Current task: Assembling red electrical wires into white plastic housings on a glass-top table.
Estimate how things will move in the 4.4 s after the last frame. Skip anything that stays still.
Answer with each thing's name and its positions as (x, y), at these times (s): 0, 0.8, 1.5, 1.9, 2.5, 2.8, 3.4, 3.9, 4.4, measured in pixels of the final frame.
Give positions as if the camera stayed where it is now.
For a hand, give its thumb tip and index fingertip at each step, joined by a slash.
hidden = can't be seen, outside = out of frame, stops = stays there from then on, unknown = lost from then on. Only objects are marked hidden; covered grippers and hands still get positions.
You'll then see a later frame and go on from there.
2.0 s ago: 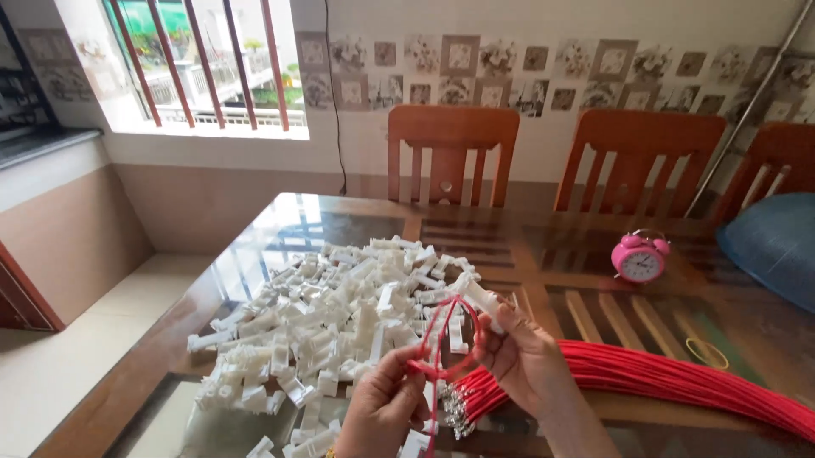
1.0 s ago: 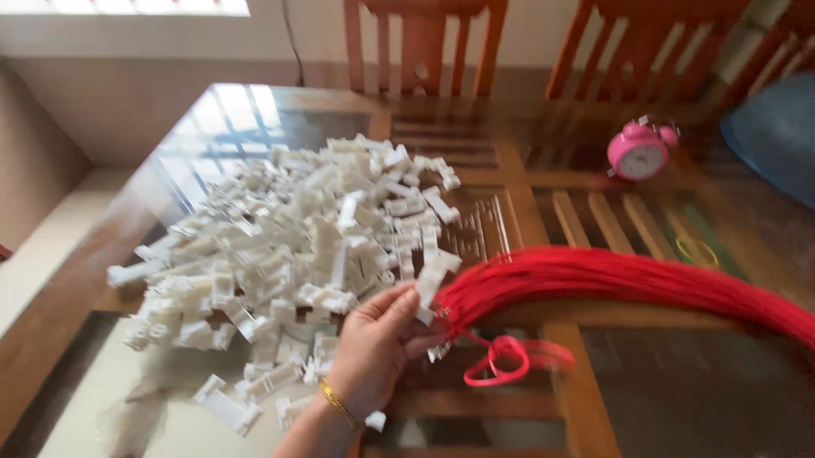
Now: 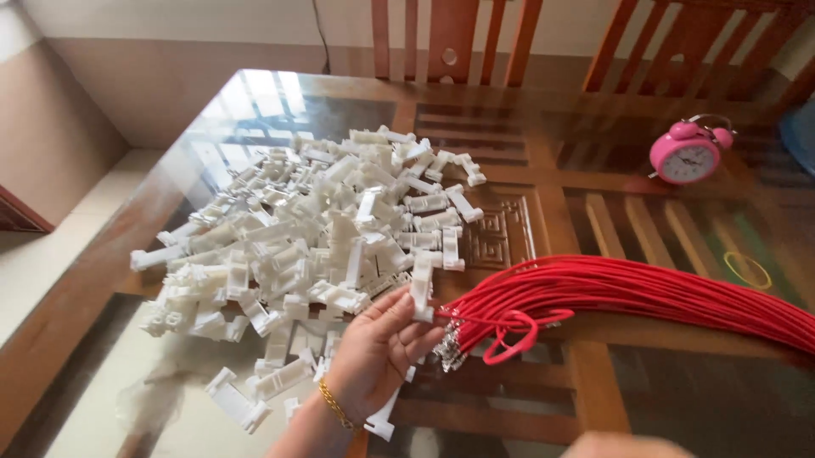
white plastic housing: (423, 284) (445, 294) (450, 297) (445, 299) (453, 341) (450, 351) (444, 341) (412, 332) (435, 344)
knotted red wire: (516, 331) (600, 316) (605, 313) (602, 312) (540, 427) (544, 416) (528, 385) (538, 342) (558, 427)
left hand: (410, 302)/(413, 292) (423, 318)/(432, 285) (443, 335)/(443, 303) (446, 336)/(433, 299) (447, 339)/(460, 324) (450, 333)/(466, 338) (441, 328)/(452, 319) (413, 318)/(411, 314) (432, 326)/(431, 318)
right hand: (414, 330)/(391, 268) (464, 332)/(463, 323) (469, 335)/(468, 328) (468, 336)/(468, 329) (485, 337)/(479, 350) (481, 325)/(479, 348) (488, 333)/(487, 285) (533, 301)/(516, 268) (477, 340)/(475, 290)

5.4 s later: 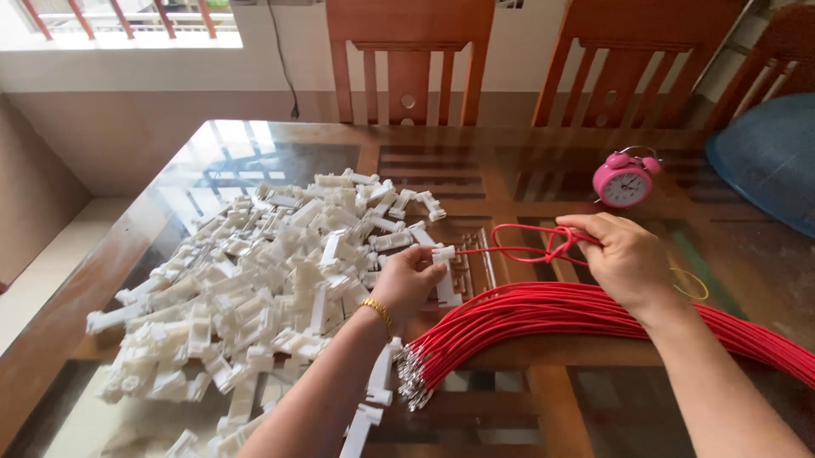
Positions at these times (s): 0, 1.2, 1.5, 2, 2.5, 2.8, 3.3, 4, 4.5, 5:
knotted red wire: (548, 246) (515, 260) stops
white plastic housing: (409, 285) (409, 285) (409, 285) (409, 285) (409, 285) (409, 285) (407, 281) (406, 377) (400, 375) (382, 380)
left hand: (446, 265)/(440, 255) (438, 266)/(439, 256) (420, 236)/(431, 228) outside outside (401, 424)/(410, 372) (405, 426)/(391, 341) (395, 358)/(389, 315) (397, 370)/(397, 339) (379, 369)/(380, 343)
right hand: (580, 240)/(560, 222) (527, 278)/(525, 251) (530, 272)/(527, 255) (488, 333)/(478, 311) (438, 338)/(431, 313) (437, 338)/(437, 333) (402, 314)/(402, 287) (420, 333)/(404, 336) (445, 357)/(437, 338) (453, 347)/(451, 334)

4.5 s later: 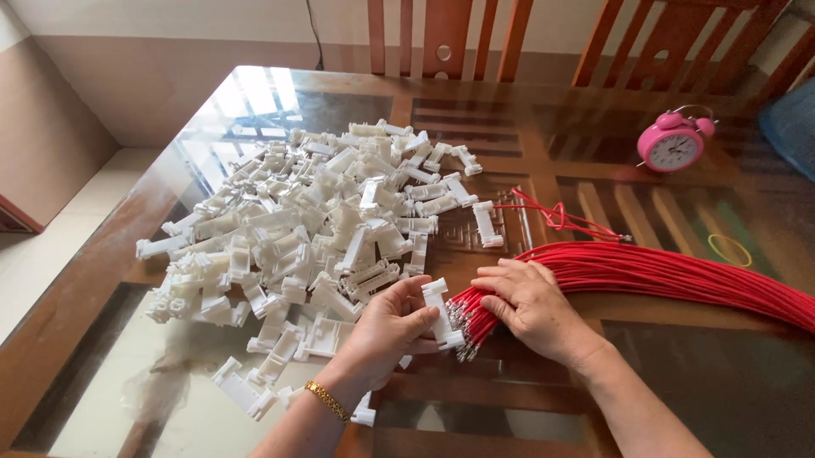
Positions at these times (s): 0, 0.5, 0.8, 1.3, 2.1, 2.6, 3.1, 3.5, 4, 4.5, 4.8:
white plastic housing: (441, 314) (423, 317) (421, 318) (426, 324) (428, 334) (436, 348) (418, 286) (464, 219) stops
left hand: (438, 309)/(436, 283) (420, 307)/(419, 284) (415, 306)/(413, 284) (420, 316)/(419, 290) (435, 380)/(436, 299) (444, 399)/(443, 301) (443, 323)/(426, 230) (466, 255)/(468, 183) (463, 255)/(468, 179) (425, 255)/(434, 211) (447, 255)/(449, 236)
right hand: (483, 301)/(473, 285) (490, 294)/(488, 282) (502, 287)/(498, 275) (500, 294)/(489, 281) (489, 242)/(494, 222) (487, 246)/(491, 234) (486, 246)/(491, 241) (489, 246)/(490, 240) (484, 250)/(488, 242) (512, 232)/(500, 229) (512, 231)/(499, 229)

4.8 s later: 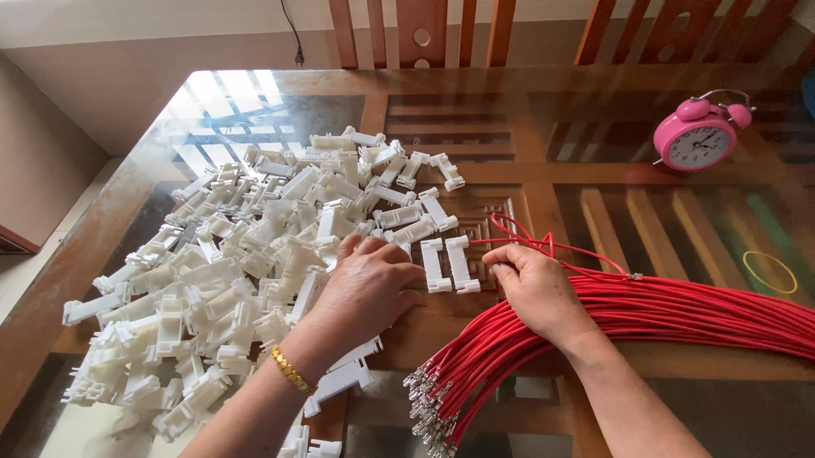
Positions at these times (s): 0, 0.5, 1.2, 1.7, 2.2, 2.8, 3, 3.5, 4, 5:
left hand: (420, 303)/(422, 277) (438, 302)/(439, 290) (426, 307)/(430, 269) (417, 303)/(417, 280) (432, 301)/(433, 283) (446, 302)/(445, 277) (448, 300)/(451, 281) (416, 273)/(422, 262) (413, 248)/(419, 258) (441, 297)/(434, 292)
right hand: (498, 268)/(483, 264) (497, 270)/(482, 266) (495, 269)/(480, 264) (495, 270)/(480, 266) (492, 270)/(479, 265) (479, 289)/(475, 266) (475, 297)/(469, 269) (474, 295)/(469, 277) stops

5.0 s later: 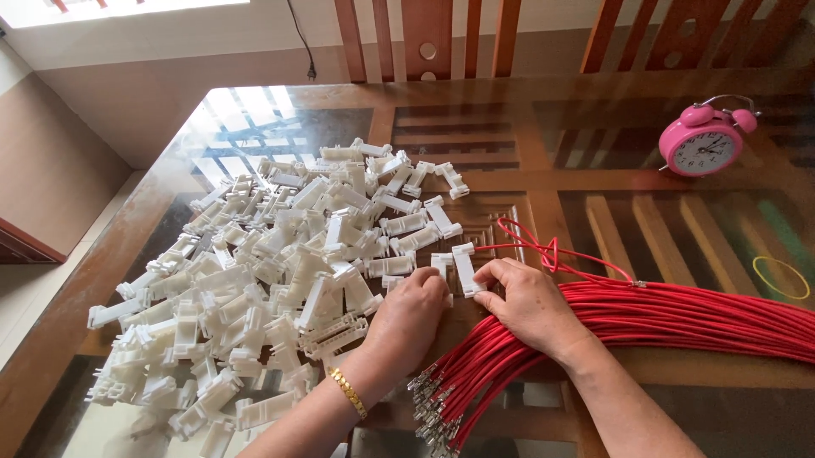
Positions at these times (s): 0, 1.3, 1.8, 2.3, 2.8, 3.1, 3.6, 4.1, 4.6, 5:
white plastic housing: (465, 270) (471, 226) stops
white plastic housing: (441, 275) (435, 281) (435, 281) (435, 281) (435, 281) (438, 284) (439, 272) (418, 330) (421, 348) (413, 346)
red wire with metal terminal: hidden hidden hidden (471, 346) (469, 329) (467, 317) (467, 289) (485, 307) (522, 311) (520, 311)
bundle of red wires: (638, 314) (660, 320) (659, 312) (669, 310) (669, 313) (660, 314) stops
left hand: (447, 302)/(440, 297) (417, 416)/(417, 397) outside (486, 437)/(506, 396) (492, 440)/(509, 372) (434, 317)/(441, 275) (444, 314)/(442, 258) (439, 389)/(424, 289) (438, 412)/(425, 304) (398, 327)/(417, 305)
right hand: (480, 297)/(477, 286) (508, 353)/(504, 342) (468, 367)/(462, 365) (484, 342)/(490, 344) (501, 316)/(504, 321) (477, 321)/(478, 320) (473, 299)/(470, 297) (459, 312)/(455, 308) (439, 329)/(434, 321) (442, 330)/(439, 330)

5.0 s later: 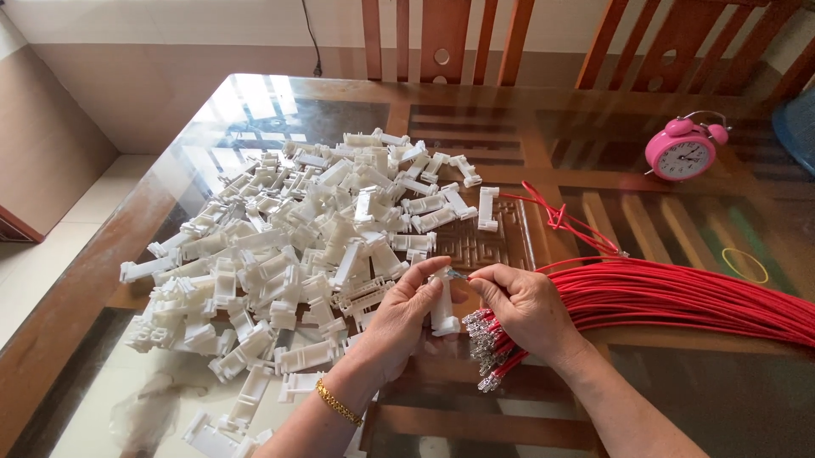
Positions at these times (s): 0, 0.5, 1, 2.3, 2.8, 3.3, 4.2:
white plastic housing: (442, 303) (436, 307) (417, 295) (436, 303) (434, 303) (433, 302) (425, 301)
left hand: (439, 278)/(451, 263) (444, 279)/(451, 266) (444, 284)/(435, 269) stops
right hand: (474, 284)/(469, 286) (474, 286)/(476, 302) (462, 297)/(471, 289) (484, 282)/(488, 295) (482, 283)/(492, 299) (482, 282)/(488, 295) (480, 283)/(482, 293)

